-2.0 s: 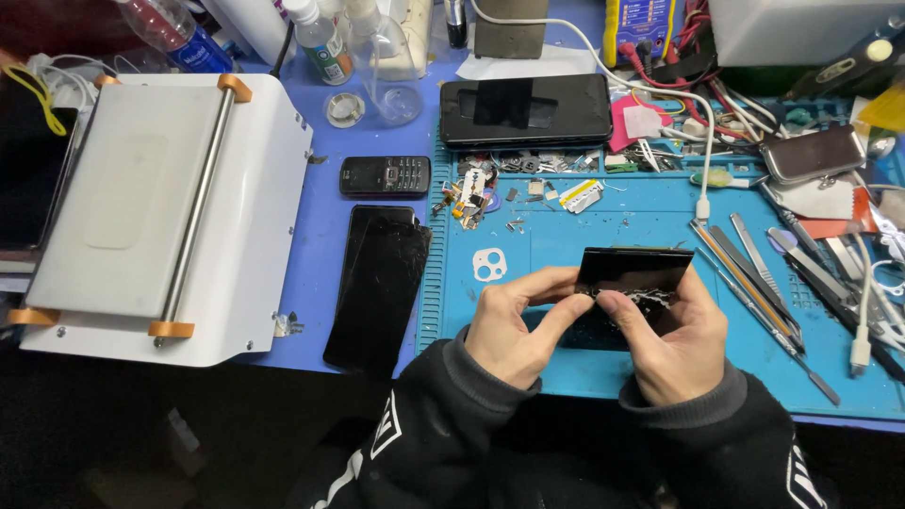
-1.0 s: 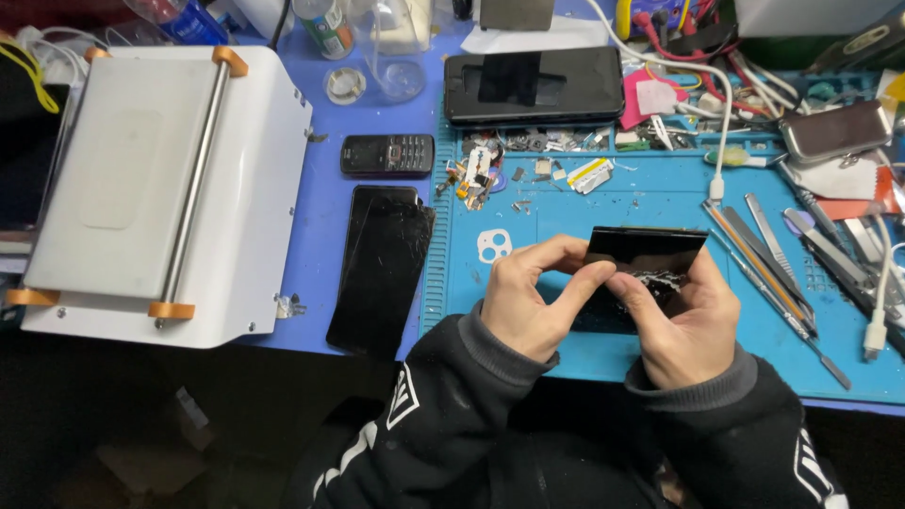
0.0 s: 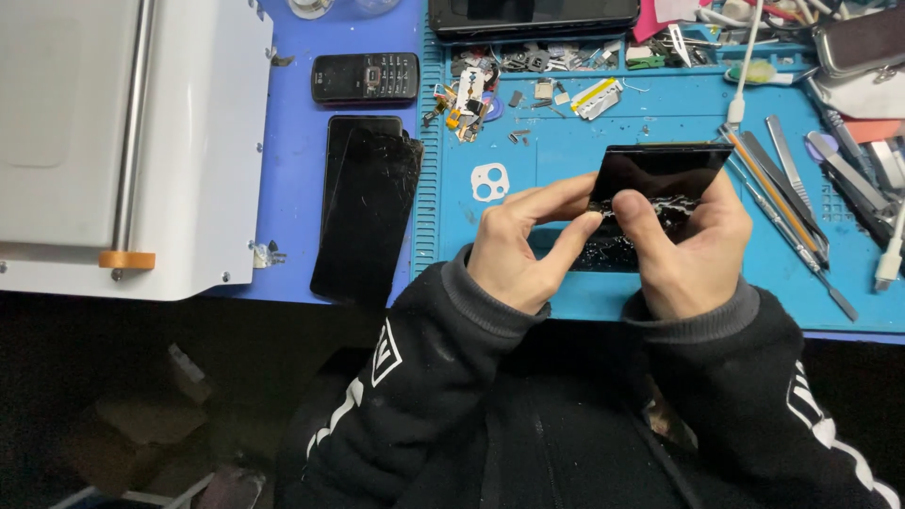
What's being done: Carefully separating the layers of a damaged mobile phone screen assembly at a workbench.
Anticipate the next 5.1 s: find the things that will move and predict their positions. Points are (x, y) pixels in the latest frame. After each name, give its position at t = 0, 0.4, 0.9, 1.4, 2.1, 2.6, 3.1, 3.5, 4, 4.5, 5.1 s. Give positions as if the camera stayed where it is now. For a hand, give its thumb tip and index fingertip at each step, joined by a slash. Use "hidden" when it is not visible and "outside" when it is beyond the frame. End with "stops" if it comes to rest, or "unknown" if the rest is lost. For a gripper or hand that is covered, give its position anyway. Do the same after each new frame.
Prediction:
left hand: (596, 222)/(600, 176) (592, 220)/(600, 171) (593, 218)/(601, 176) (601, 219)/(611, 184) (599, 218)/(611, 187) (600, 224)/(605, 193) (597, 223)/(604, 189) (597, 226)/(602, 199) stops
right hand: (626, 199)/(644, 168) (612, 207)/(656, 161) (617, 204)/(660, 160) (623, 201)/(665, 160) (622, 215)/(659, 157) (628, 222)/(662, 161) (634, 207)/(652, 169) (630, 213)/(641, 171) (624, 228)/(641, 174) (617, 236)/(639, 179) (632, 220)/(649, 170)

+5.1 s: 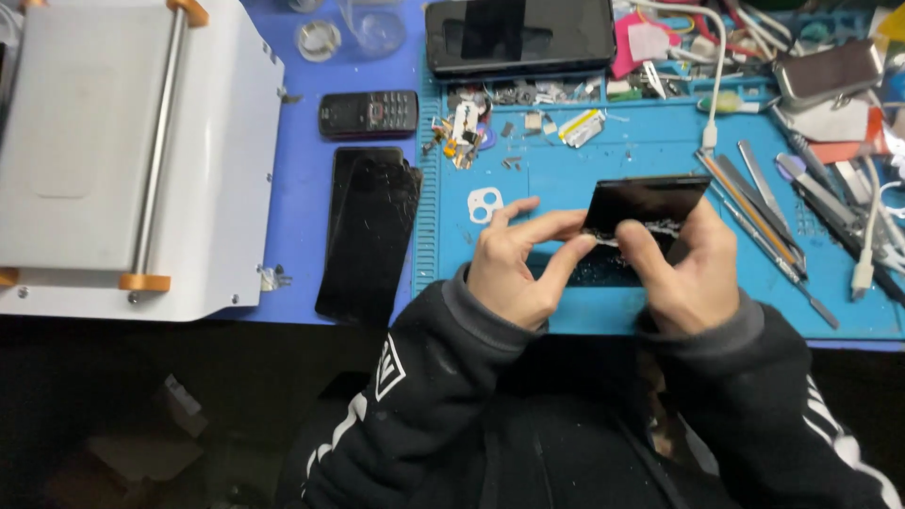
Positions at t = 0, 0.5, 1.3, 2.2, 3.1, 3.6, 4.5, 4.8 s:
right hand: (618, 239)/(631, 193) (609, 247)/(628, 205) (619, 231)/(638, 194) (621, 252)/(633, 204) (622, 247)/(639, 212) (626, 235)/(638, 202) (618, 251)/(633, 207) (606, 241)/(639, 200)

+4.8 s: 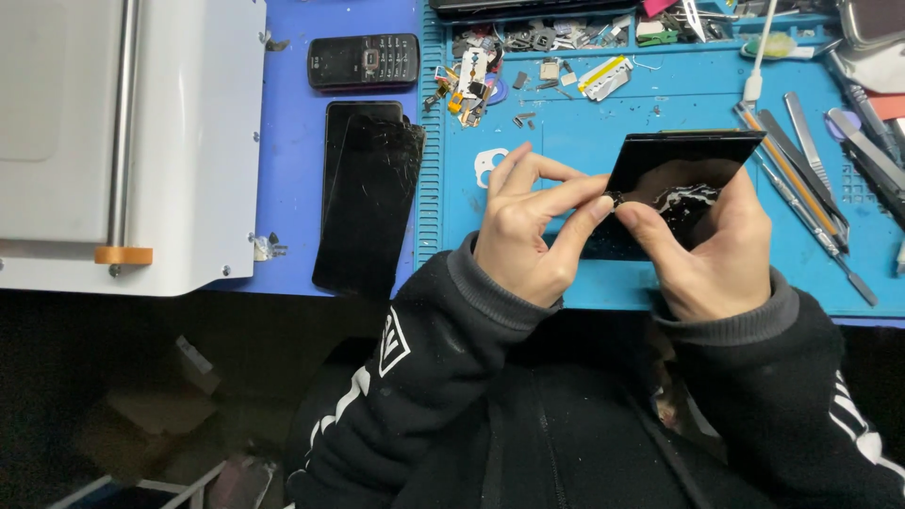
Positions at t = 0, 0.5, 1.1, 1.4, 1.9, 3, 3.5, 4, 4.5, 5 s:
left hand: (604, 209)/(606, 188) (603, 209)/(604, 187) (645, 204)/(619, 200) (608, 208)/(611, 199) (618, 206)/(615, 202) (612, 204)/(615, 198) (611, 207)/(613, 193) (623, 213)/(627, 193) (614, 215)/(616, 183) (605, 228)/(609, 189)
right hand: (629, 208)/(670, 161) (634, 204)/(661, 171) (634, 224)/(656, 176) stops

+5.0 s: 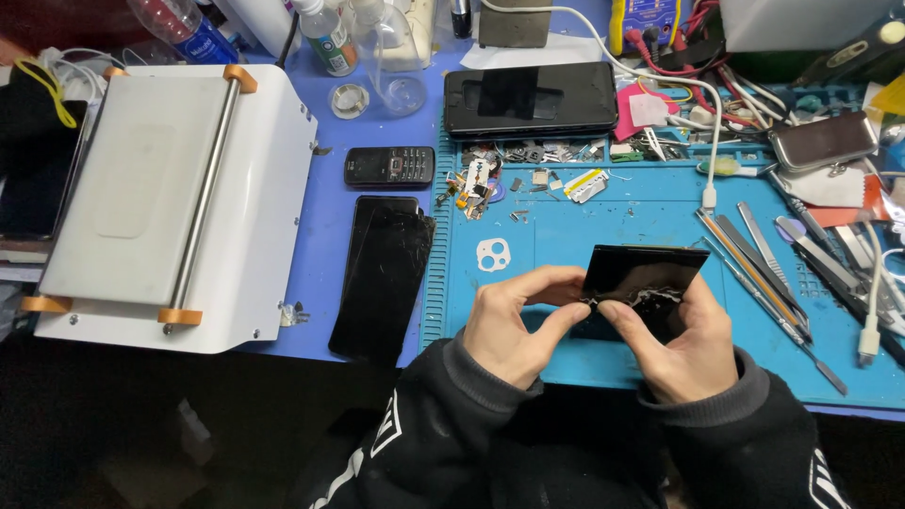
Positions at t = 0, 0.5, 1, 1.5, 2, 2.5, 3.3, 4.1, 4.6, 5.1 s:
left hand: (583, 309)/(586, 276) (589, 304)/(592, 282) (590, 298)/(589, 288) (595, 291)/(595, 281) (599, 307)/(603, 281) (589, 299)/(588, 282) (587, 303)/(585, 291) (600, 308)/(595, 280) (592, 303)/(590, 289) (593, 300)/(588, 288)

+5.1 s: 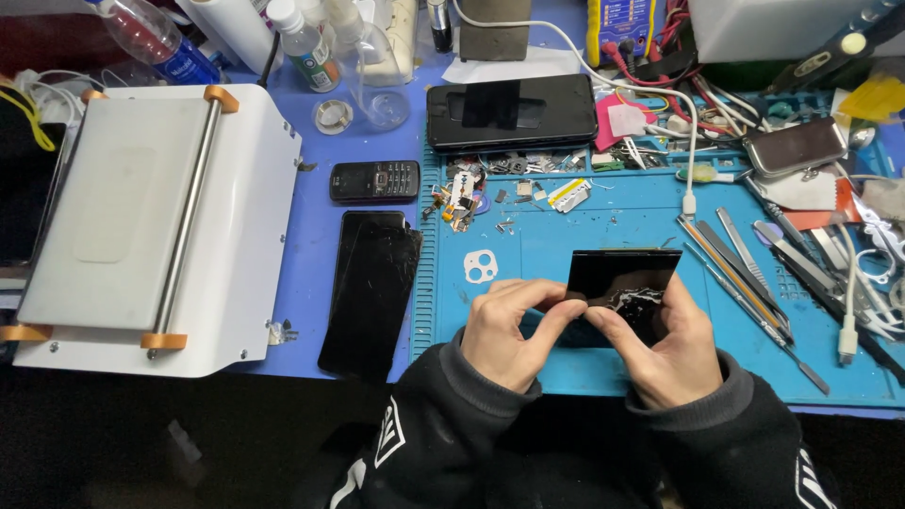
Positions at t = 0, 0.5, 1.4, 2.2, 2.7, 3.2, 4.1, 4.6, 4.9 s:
left hand: (578, 309)/(573, 297) (578, 306)/(578, 296) (583, 310)/(568, 308) (561, 322)/(558, 304) (576, 310)/(571, 300) (583, 298)/(577, 289) (577, 301)/(570, 293) (592, 311)/(584, 291) (586, 311)/(578, 300)

